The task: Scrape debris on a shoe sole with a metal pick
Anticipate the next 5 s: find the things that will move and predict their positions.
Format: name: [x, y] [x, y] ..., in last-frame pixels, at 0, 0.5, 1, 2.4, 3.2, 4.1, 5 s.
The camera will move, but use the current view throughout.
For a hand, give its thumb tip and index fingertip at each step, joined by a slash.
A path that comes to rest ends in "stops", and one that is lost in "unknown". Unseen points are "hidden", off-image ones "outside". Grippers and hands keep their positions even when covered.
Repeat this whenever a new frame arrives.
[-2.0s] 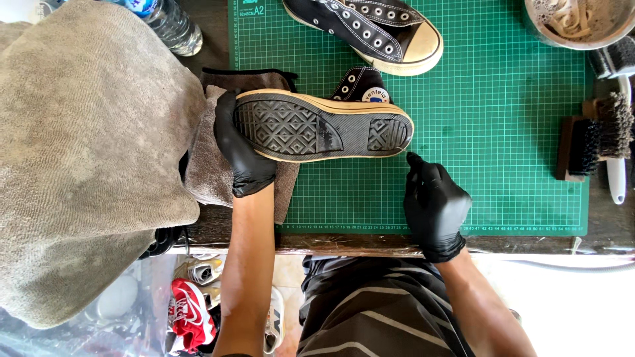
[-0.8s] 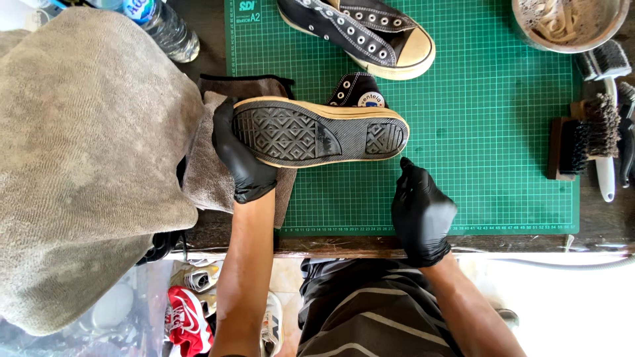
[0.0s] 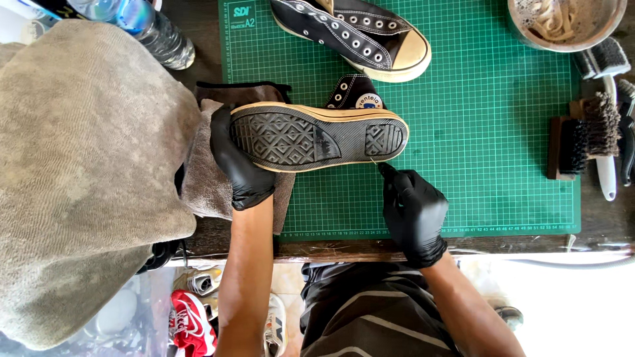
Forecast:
thin metal pick: [375, 163] [400, 160] [397, 156] [390, 160] [403, 156] [389, 160] [397, 158]
right hand: [394, 178]/[383, 176] [417, 174]/[406, 175] [414, 171]/[409, 176] [408, 167]/[403, 170] [423, 168]/[413, 167] [406, 170]/[403, 171] [419, 168]/[410, 169]

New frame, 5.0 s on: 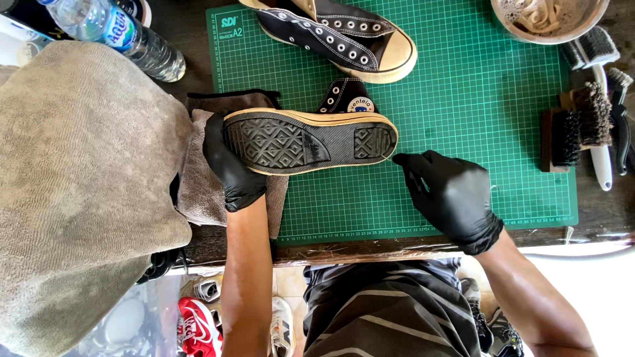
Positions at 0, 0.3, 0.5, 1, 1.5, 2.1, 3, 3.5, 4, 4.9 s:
thin metal pick: [389, 158] [389, 158] [391, 157] [392, 155] [399, 138] [391, 128] [365, 129] [336, 150] [340, 147] [347, 138]
left hand: [217, 119]/[225, 114] [217, 118]/[227, 114] [223, 107]/[235, 105] [217, 117]/[233, 115] [218, 119]/[235, 136] [224, 114]/[237, 108] [221, 116]/[234, 111] [227, 121]/[237, 121] [227, 116]/[239, 116] [227, 113]/[239, 109]
right hand: [411, 167]/[402, 168] [409, 160]/[401, 161] [411, 158]/[405, 154] [411, 155]/[402, 150] [423, 128]/[406, 135] [413, 130]/[409, 138] [388, 142]/[376, 138] [359, 158]/[350, 156] [362, 155]/[356, 153] [364, 151]/[364, 154]

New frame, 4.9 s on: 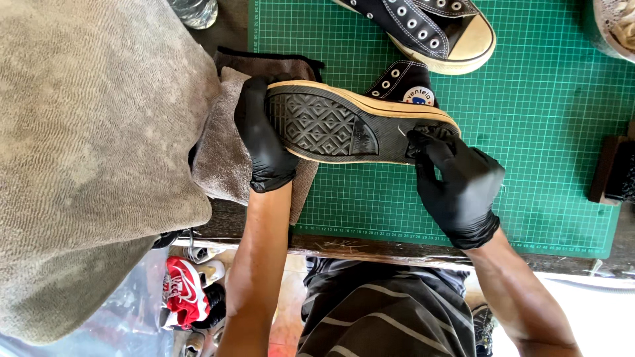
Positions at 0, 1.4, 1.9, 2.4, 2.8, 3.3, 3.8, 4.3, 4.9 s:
thin metal pick: [403, 133] [388, 142] [397, 136] [390, 143] [390, 141] [394, 137] [402, 133] [409, 130] [386, 140]
right hand: [419, 150]/[420, 155] [415, 156]/[404, 156] [422, 154]/[413, 156] [413, 158]/[405, 160] [413, 156]/[408, 156] [419, 154]/[412, 153] [427, 149]/[418, 145] [431, 151]/[424, 149] [409, 162]/[405, 154]

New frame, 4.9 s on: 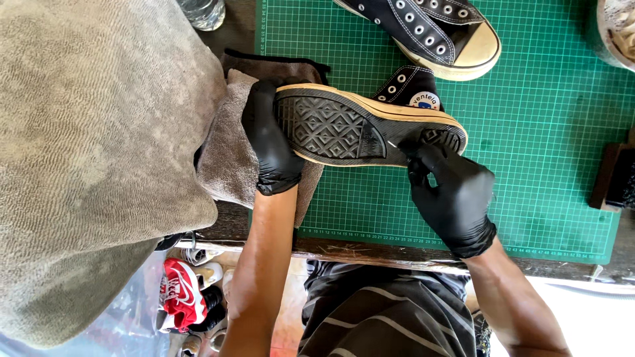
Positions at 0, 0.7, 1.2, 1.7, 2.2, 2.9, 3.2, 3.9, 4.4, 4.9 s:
thin metal pick: [393, 145] [396, 142] [401, 140] [395, 146] [402, 138] [407, 137] [405, 139] [390, 144] [393, 144] [403, 136]
right hand: [415, 166]/[412, 158] [416, 165]/[413, 161] [425, 164]/[418, 163] [418, 165]/[414, 161] [424, 157]/[419, 158] [431, 152]/[422, 152] [423, 157]/[416, 153] [417, 159]/[409, 156] [416, 156]/[408, 153] [428, 153]/[421, 148]

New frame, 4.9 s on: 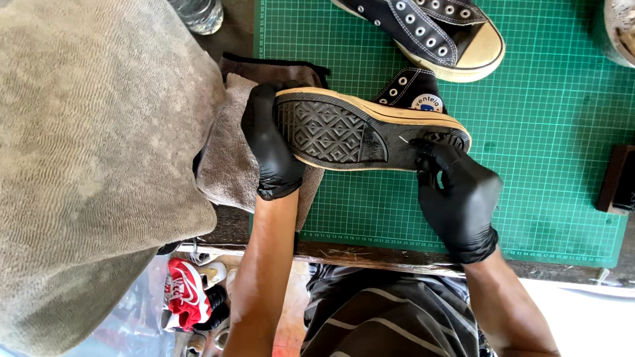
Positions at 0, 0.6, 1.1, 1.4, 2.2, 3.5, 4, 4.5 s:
thin metal pick: [404, 140] [392, 146] [395, 145] [404, 139] [395, 137] [397, 134] stops
right hand: [429, 157]/[422, 153] [418, 163]/[408, 156] [420, 162]/[411, 153] [429, 161]/[420, 156] [419, 156]/[413, 151] [422, 145]/[416, 144] [422, 150]/[419, 146] [422, 152]/[418, 147]

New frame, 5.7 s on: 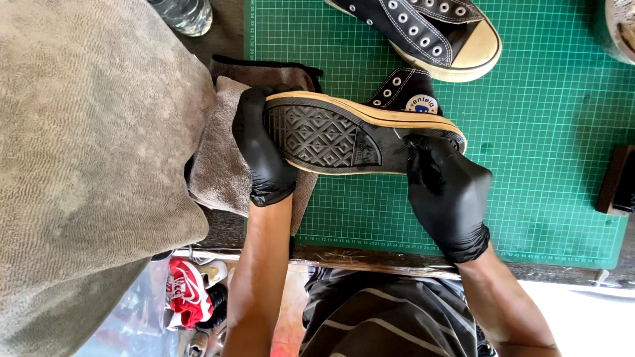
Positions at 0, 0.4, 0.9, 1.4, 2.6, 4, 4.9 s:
thin metal pick: [398, 135] [377, 146] [381, 142] [385, 139] [404, 138] [395, 152] [400, 151]
right hand: [414, 155]/[415, 149] [400, 160]/[391, 153] [405, 153]/[399, 151] [407, 155]/[402, 153] [423, 154]/[422, 150] [411, 165]/[412, 163] [423, 166]/[418, 158]

